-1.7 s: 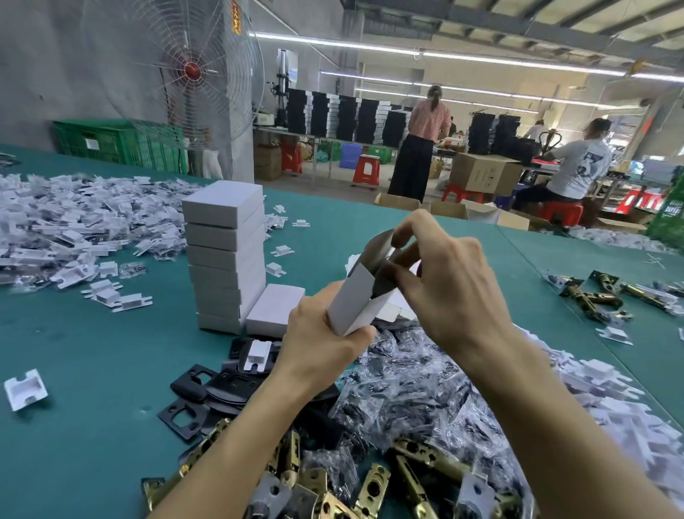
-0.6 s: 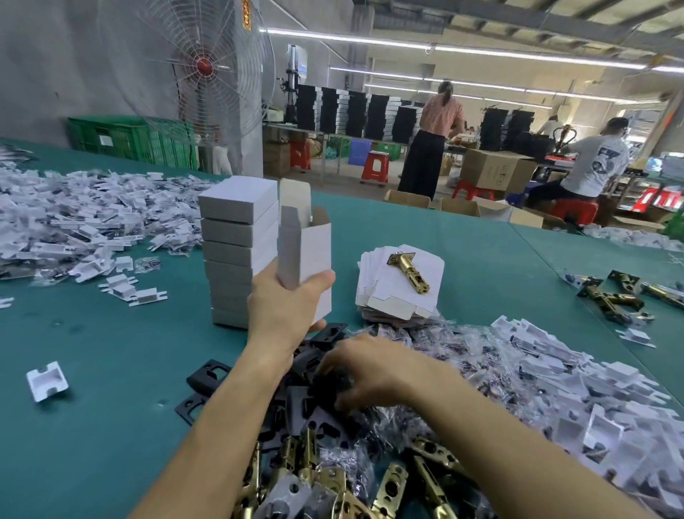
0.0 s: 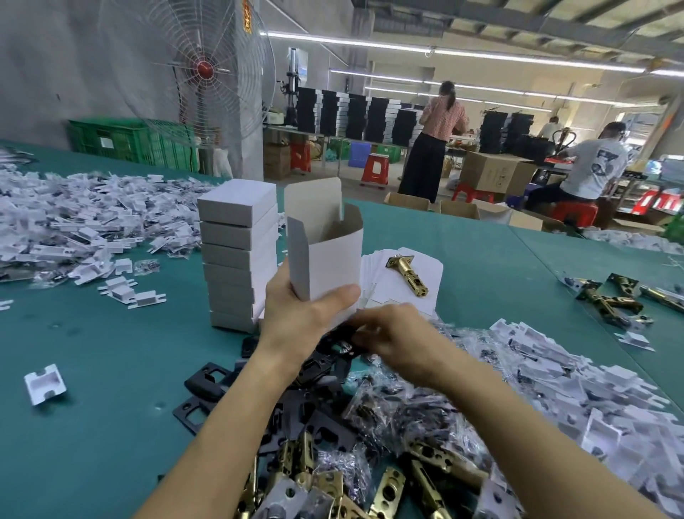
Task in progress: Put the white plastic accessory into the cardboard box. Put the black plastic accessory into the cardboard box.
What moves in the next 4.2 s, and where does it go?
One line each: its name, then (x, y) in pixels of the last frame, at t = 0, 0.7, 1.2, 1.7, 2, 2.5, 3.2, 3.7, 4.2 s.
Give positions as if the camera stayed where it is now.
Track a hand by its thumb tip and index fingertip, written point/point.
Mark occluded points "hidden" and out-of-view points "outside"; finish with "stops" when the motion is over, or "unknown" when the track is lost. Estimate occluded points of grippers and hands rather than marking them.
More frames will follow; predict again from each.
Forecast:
white cardboard box: (325, 257) (372, 298) (370, 301) (349, 293) (360, 300) (389, 326) (389, 324) (385, 319) (393, 325)
black plastic plate: (342, 337) (389, 273) (385, 285) hidden hidden hidden hidden hidden hidden
small clear bag of screws: hidden hidden hidden (418, 399) (426, 355) (405, 282) hidden hidden hidden
left hand: (359, 288)/(339, 265) (387, 335)/(386, 310) (390, 339)/(389, 313) (374, 312)/(360, 295) (387, 328)/(372, 307) (403, 361)/(401, 340) (402, 360)/(404, 336) (400, 354)/(401, 331) (406, 352)/(410, 332)
right hand: (355, 334)/(340, 332) (387, 266)/(362, 262) (388, 272)/(360, 280) (410, 396)/(405, 384) (422, 332)/(416, 335) (405, 260)/(400, 264) (397, 298)/(381, 288) (394, 275)/(403, 303) (401, 311)/(402, 305)

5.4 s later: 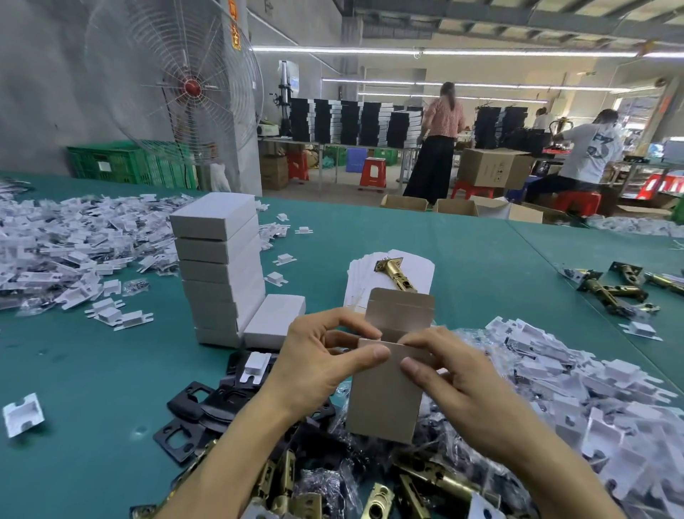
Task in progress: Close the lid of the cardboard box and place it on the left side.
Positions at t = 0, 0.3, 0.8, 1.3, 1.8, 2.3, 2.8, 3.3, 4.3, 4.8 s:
white cardboard box: (387, 383) (384, 387) (382, 392) (382, 389) (381, 391) (376, 403) (376, 396) (400, 332) (297, 299) (290, 303)
left hand: (389, 352)/(381, 337) (397, 359)/(385, 352) (399, 364)/(358, 352) (388, 330)/(380, 334) (376, 325)/(371, 335) (397, 376)/(386, 354) (381, 344)/(376, 334) (394, 341)/(385, 310) (295, 306)/(277, 306) (295, 332)/(264, 286)
right hand: (405, 362)/(390, 354) (402, 356)/(401, 314) (403, 350)/(395, 338) (401, 351)/(401, 341) (407, 352)/(410, 338) (394, 376)/(385, 342) (405, 358)/(388, 335) (451, 314)/(448, 298) (404, 345)/(398, 327) (410, 344)/(400, 332)

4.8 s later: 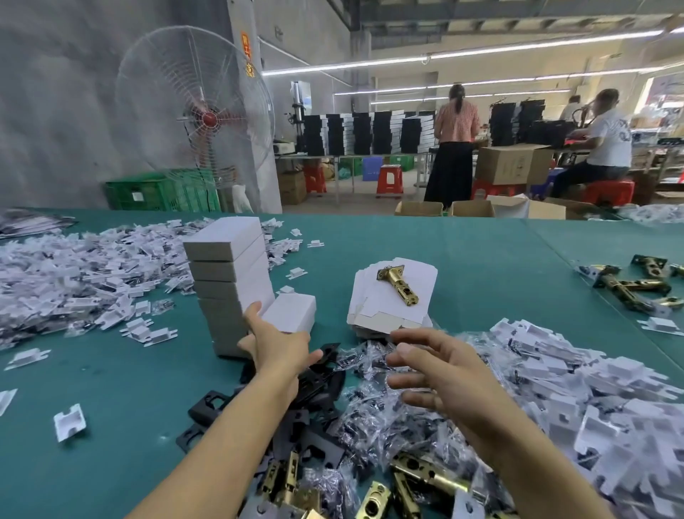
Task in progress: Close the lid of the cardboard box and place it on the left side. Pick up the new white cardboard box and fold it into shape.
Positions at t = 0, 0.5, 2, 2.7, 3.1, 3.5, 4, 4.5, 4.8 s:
white cardboard box: (289, 315) (292, 307) (261, 313) stops
white cardboard box: (395, 294) (395, 294) (379, 279) (325, 254) (325, 249) (308, 248) (360, 250) (376, 290) (350, 311)
golden lock latch: (398, 285) (398, 285) (420, 263) (391, 270) (386, 278) (393, 275) (371, 279) stops
left hand: (299, 341)/(270, 300) (295, 332)/(308, 308) (364, 308)/(380, 299) (301, 283)/(312, 290) (300, 275)/(306, 288) (294, 276)/(298, 288) (328, 275)/(331, 257) (418, 356)/(361, 261) (389, 376)/(350, 268)
right hand: (397, 348)/(389, 337) (395, 367)/(389, 361) (430, 271)/(437, 260) (410, 280)/(397, 271) (400, 284)/(396, 271) (404, 283)/(406, 272) (402, 241)/(390, 262) (396, 314)/(385, 298) (370, 316)/(369, 287)

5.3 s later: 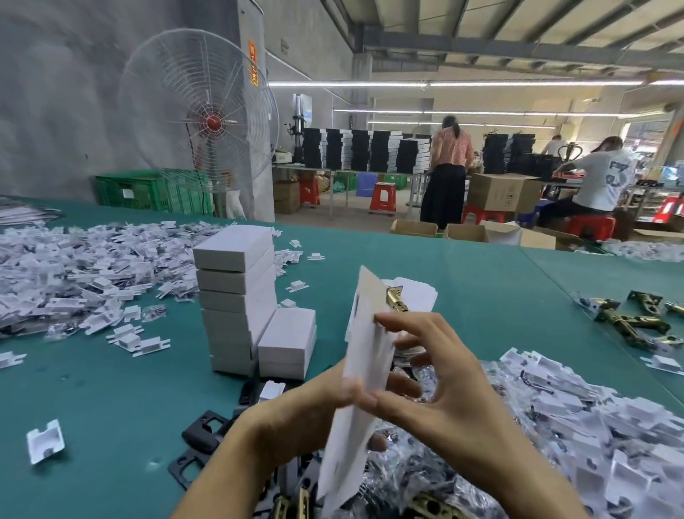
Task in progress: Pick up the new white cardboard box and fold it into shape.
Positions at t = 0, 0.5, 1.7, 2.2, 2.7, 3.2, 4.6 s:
white cardboard box: (358, 385) (338, 406) (374, 408) (406, 404) (392, 396) (381, 407) (386, 361)
left hand: (392, 400)/(419, 358) (399, 372)/(396, 361) (360, 321)/(387, 335) (420, 356)/(389, 291) (384, 339)/(382, 322) (383, 334)/(385, 325) (407, 405)/(389, 308)
right hand: (355, 400)/(370, 320) (362, 407)/(386, 380) (400, 342)/(390, 346) (425, 327)/(398, 356) (408, 350)/(419, 330) (396, 361)/(422, 364) (420, 326)/(402, 320)

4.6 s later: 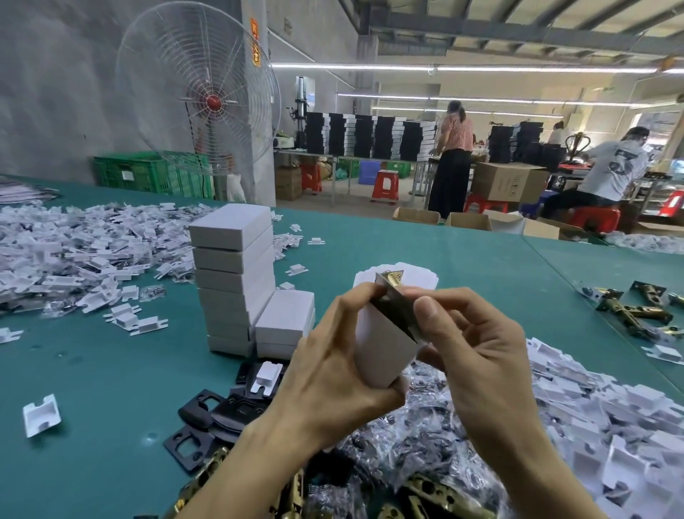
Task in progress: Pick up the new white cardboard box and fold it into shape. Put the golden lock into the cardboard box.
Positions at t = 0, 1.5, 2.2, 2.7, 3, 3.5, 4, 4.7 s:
white cardboard box: (385, 340) (377, 335) (397, 289) (300, 303) (318, 312) (297, 267) (285, 258) (276, 257)
left hand: (405, 386)/(389, 287) (404, 375)/(384, 291) (357, 278)/(341, 281) (309, 273)/(322, 276) (366, 315)/(370, 315) (323, 293)/(308, 269) (308, 281)/(295, 264) (301, 280)/(288, 261)
right hand: (420, 304)/(402, 298) (400, 346)/(390, 322) (409, 328)/(428, 267) (331, 402)/(323, 326) (332, 376)/(324, 319) (286, 478)/(299, 466) (256, 487)/(283, 458) (265, 468)/(265, 445)

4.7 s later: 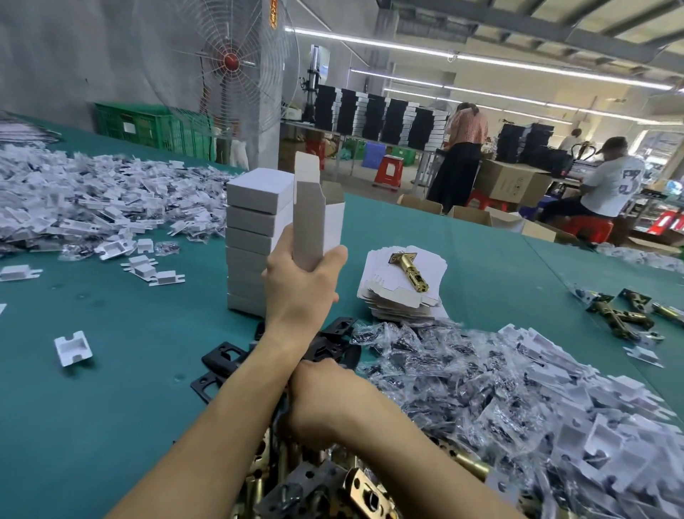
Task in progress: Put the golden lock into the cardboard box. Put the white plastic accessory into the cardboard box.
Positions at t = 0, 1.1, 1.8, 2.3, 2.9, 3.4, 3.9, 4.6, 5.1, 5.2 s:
white cardboard box: (316, 223) (392, 307) (381, 288) (380, 280) (379, 270) (385, 291) (356, 281) (377, 293) (405, 302) (403, 301)
white plastic accessory: hidden hidden hidden hidden hidden (483, 266) (459, 292) (514, 332) (441, 274) hidden
left hand: (339, 247)/(326, 229) (402, 346)/(404, 314) (402, 326)/(396, 289) (413, 304)/(401, 274) (411, 303)/(409, 271) (413, 325)/(398, 302) (382, 300)/(368, 285) (397, 317)/(388, 300) (414, 344)/(417, 316) (414, 341)/(416, 315)
right hand: (291, 412)/(290, 393) (422, 253)/(428, 226) (448, 237)/(435, 238) (441, 359)/(433, 361) (563, 364)/(554, 361) (491, 267)/(488, 245) (457, 295)/(452, 281) (520, 345)/(508, 345) (462, 269)/(428, 246) (464, 265)/(412, 256)

